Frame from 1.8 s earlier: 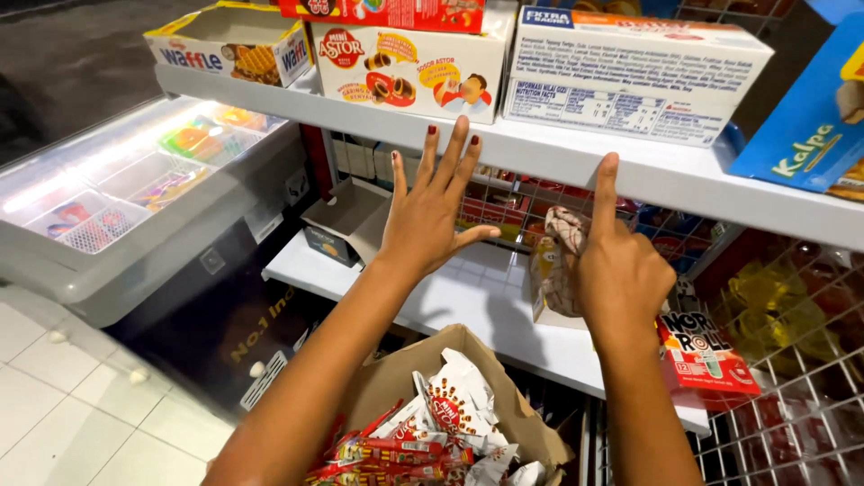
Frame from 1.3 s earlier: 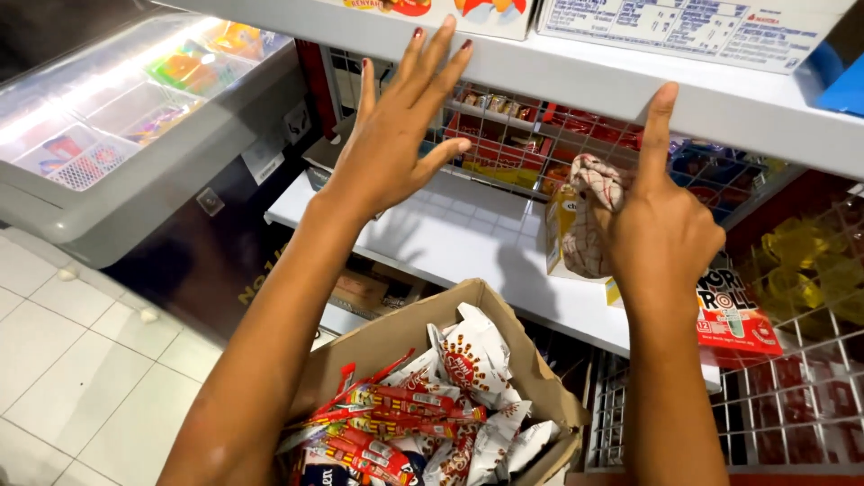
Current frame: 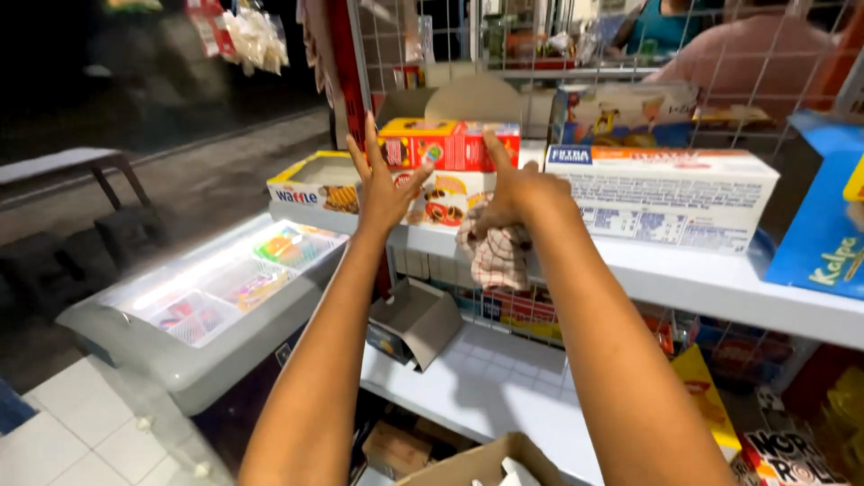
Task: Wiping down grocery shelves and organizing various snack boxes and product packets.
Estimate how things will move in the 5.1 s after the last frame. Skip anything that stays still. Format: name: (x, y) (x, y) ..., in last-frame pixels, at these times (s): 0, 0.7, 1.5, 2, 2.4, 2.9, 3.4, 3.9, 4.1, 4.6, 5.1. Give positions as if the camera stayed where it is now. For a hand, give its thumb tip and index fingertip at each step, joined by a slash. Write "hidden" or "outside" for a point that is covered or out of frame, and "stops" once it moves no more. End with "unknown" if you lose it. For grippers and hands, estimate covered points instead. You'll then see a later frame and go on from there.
red-checked cloth: (495, 254) (489, 244) (480, 286) outside (539, 429) (571, 432) (711, 327) (643, 265) (644, 263) (652, 254) outside
red and yellow striped Choki Choki box: (448, 146) (452, 147) (363, 125) (312, 393) (494, 339) (534, 360) (549, 372) stops
white Mini Astor box: (445, 197) (447, 197) (381, 227) (343, 462) (484, 384) (524, 392) (552, 407) stops
orange and white Better Caramel box: (661, 197) (661, 197) (661, 197) (661, 197) (661, 197) (661, 197) (661, 197) (672, 188) (660, 190) (607, 164) (589, 291)
left hand: (433, 168)/(365, 116) (442, 205)/(379, 128) (367, 234)/(212, 111) outside/(188, 425) (459, 389)/(427, 326) (507, 398)/(476, 337) (565, 294)/(558, 213) (616, 225)/(589, 134) (605, 222)/(586, 150) (538, 201)/(532, 153) (443, 348)/(396, 311)
right hand: (478, 242)/(492, 129) (474, 231)/(512, 125) (450, 270)/(498, 92) outside/(411, 364) (529, 412)/(555, 336) (562, 410)/(583, 352) (692, 302)/(703, 207) (659, 228)/(682, 145) (648, 243)/(672, 151) (650, 240)/(735, 125) (720, 440)/(785, 281)

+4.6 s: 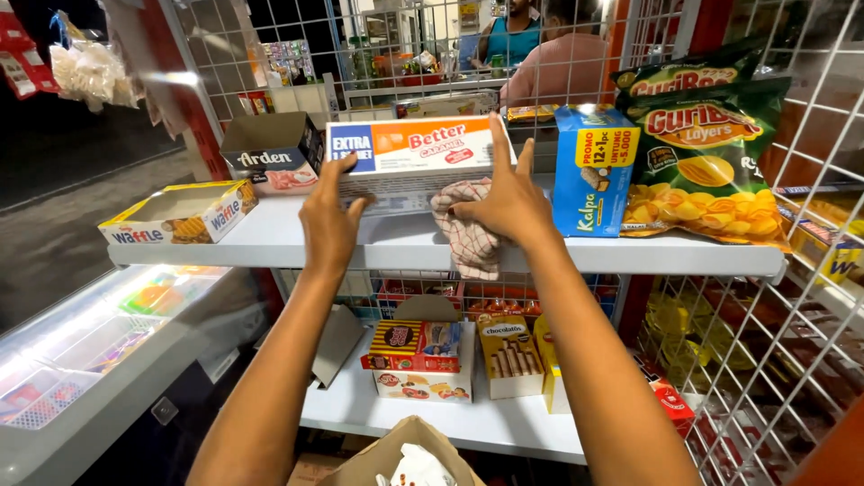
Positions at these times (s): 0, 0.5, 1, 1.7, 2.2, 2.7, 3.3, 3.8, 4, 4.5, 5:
red-checked cloth: (467, 229) (518, 386) outside (521, 421) (487, 430) (488, 445) (623, 243) (678, 308) outside outside (630, 468)
orange and white Better Caramel box: (416, 162) (391, 264) (490, 385) (506, 324) (485, 336) (502, 345) stops
blue Kalpa box: (594, 173) (594, 173) (594, 173) (594, 173) (594, 173) (594, 173) (598, 160) (643, 145) (710, 225) (647, 386) (634, 350)
left hand: (370, 200)/(350, 160) (285, 341)/(235, 317) (414, 406)/(407, 351) (494, 386)/(500, 345) (440, 425)/(454, 373) (415, 434)/(435, 377) (573, 200)/(544, 147) (604, 238)/(649, 175) (676, 381)/(769, 320) (589, 471)/(643, 425) (569, 454)/(609, 411)
right hand: (463, 218)/(499, 121) (496, 354)/(521, 230) (544, 468)/(586, 369) (514, 394)/(545, 338) (476, 402)/(493, 334) (475, 420)/(492, 356) (611, 225)/(653, 104) (650, 265)/(778, 117) (724, 438)/outside outside/(707, 433) (636, 434)/(696, 397)

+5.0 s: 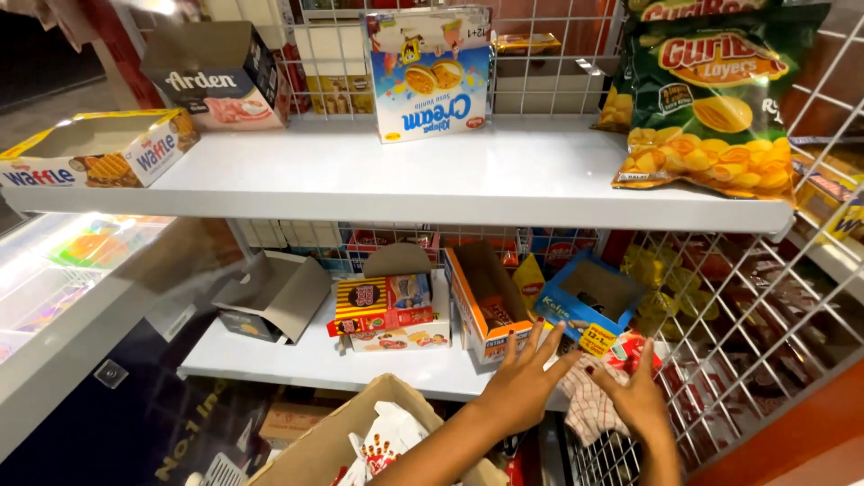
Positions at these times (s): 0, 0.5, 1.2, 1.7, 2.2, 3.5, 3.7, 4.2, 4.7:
red-checked cloth: (589, 402) (542, 251) (432, 139) (440, 126) (441, 135) (412, 326) (432, 347) (289, 257) (303, 112)
blue and white Cream biscuit box: (431, 74) (431, 74) (431, 74) (423, 60) (423, 63) (400, 263) (419, 270) hidden hidden
left hand: (536, 393)/(576, 353) (427, 164)/(447, 83) (396, 78)/(392, 6) (400, 79)/(401, 12) (400, 63)/(410, 45) (239, 352)/(218, 305) (207, 291)/(163, 232) (172, 147)/(119, 59) (164, 106)/(140, 41)
right hand: (597, 372)/(655, 338) (531, 216)/(562, 73) (432, 69)/(435, 6) (437, 61)/(432, 2) (442, 62)/(440, 50) (389, 294)/(404, 240) (423, 310)/(411, 267) (264, 212)/(237, 85) (244, 94)/(215, 32)

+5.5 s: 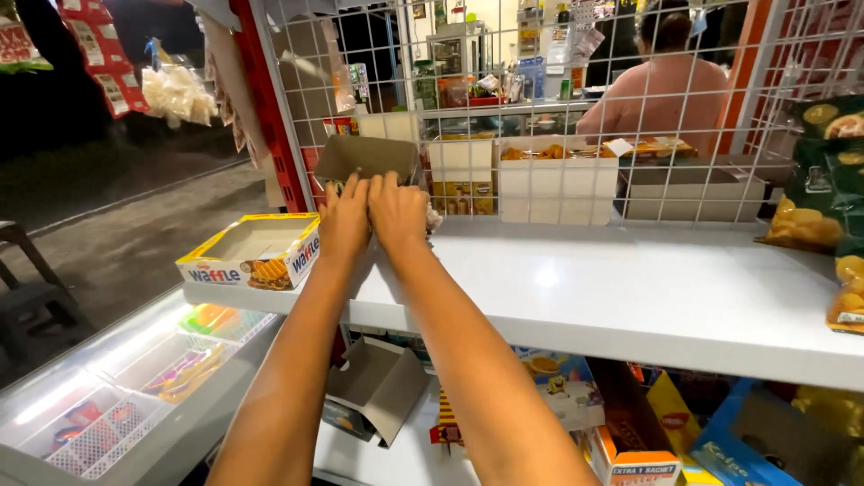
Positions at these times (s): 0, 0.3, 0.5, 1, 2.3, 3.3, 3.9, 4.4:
red-checked cloth: (428, 220) (413, 264) (408, 384) outside (368, 259) outside outside outside
dark Arden box: (367, 175) (362, 143) (326, 251) (353, 437) (378, 460) stops
yellow and white Waffle box: (252, 252) (252, 252) (252, 252) (252, 252) (244, 262) outside outside outside
left hand: (367, 208)/(366, 179) (378, 225)/(374, 170) (379, 356)/(368, 281) outside/(338, 434) (240, 272)/(232, 222) outside outside outside
right hand: (381, 194)/(384, 189) (399, 191)/(404, 183) (413, 338)/(420, 320) (399, 479)/(401, 455) (308, 240)/(284, 205) outside outside outside

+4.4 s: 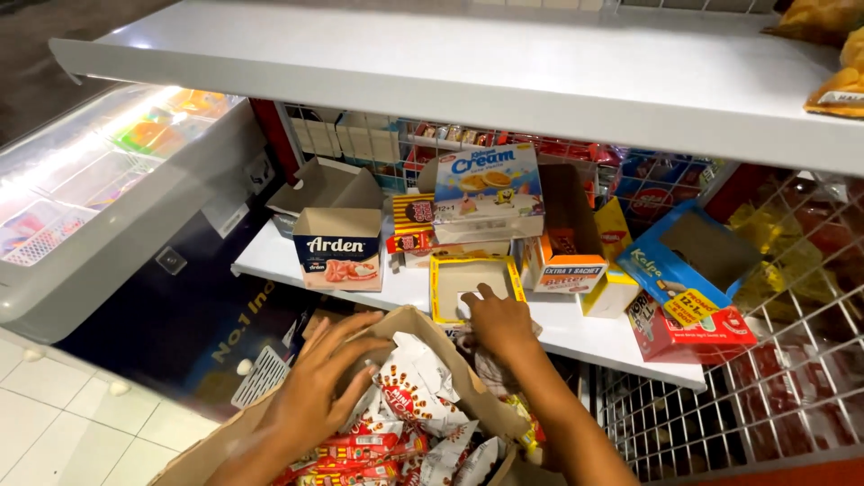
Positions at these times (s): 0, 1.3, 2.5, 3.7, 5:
red-checked cloth: (483, 359) (465, 277) (465, 279) (484, 322) (449, 334)
red and yellow striped Choki Choki box: (413, 223) (413, 223) (382, 216) (384, 234) hidden
white Mini Astor box: (452, 248) (454, 232) (461, 232) (459, 238) (415, 283)
blue and white Cream biscuit box: (487, 193) (330, 193) (293, 179) stops
yellow and white Waffle box: (475, 285) (460, 326) stops
large cardboard carton of snack packets: (371, 418) (371, 418) (371, 418) (371, 418) outside
left hand: (371, 370)/(383, 344) (321, 213)/(267, 199) (370, 259)/(372, 223) (367, 269)/(371, 248) (396, 445)/(383, 444)
right hand: (474, 327)/(467, 299) (461, 254)/(494, 210) (457, 263)/(473, 231) (474, 287)/(486, 250) (434, 298)/(448, 269)

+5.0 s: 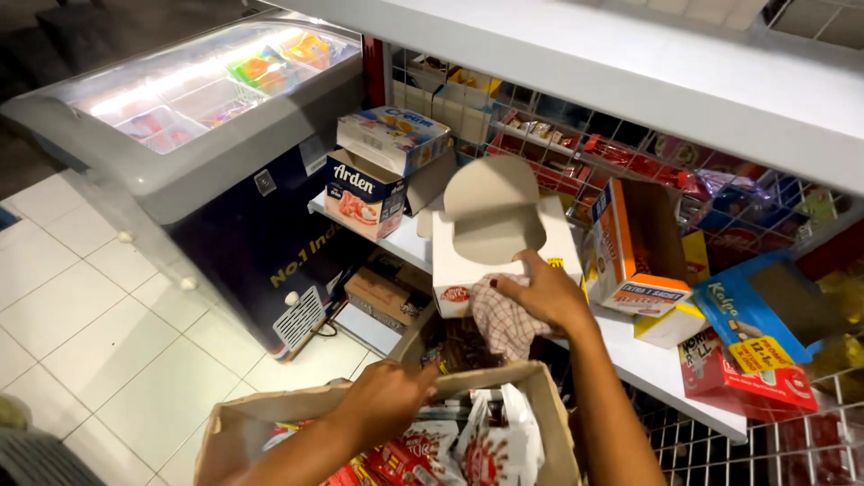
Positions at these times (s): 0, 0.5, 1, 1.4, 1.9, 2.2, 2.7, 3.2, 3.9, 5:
red-checked cloth: (502, 319) (534, 318) (507, 300) (515, 269) (535, 279) (392, 291) (423, 273) (414, 305) (475, 270) (416, 307)
white Mini Astor box: (502, 257) (521, 247) (504, 269) stops
large cardboard carton of snack packets: (391, 435) (427, 379) (404, 413) stops
white Mini Astor packet: (493, 452) (493, 452) (493, 452) (510, 430) (422, 289) (389, 268) (381, 294) (381, 269) (409, 308) (375, 299)
left hand: (433, 403)/(421, 399) (457, 353)/(469, 324) (423, 345)/(437, 328) (486, 429)/(519, 395) (413, 280)/(405, 256) (375, 285)/(395, 269) (361, 295)/(386, 275) (343, 277)/(372, 253) (372, 302)/(396, 273) (357, 286)/(392, 276)
right hand: (498, 281)/(515, 258) (525, 296)/(555, 248) (492, 308)/(514, 242) (516, 276)/(544, 249) (533, 282)/(576, 263) (395, 341)/(388, 290) (429, 312)/(411, 265) (439, 334)/(416, 288) (468, 305)/(471, 261) (413, 347)/(395, 308)

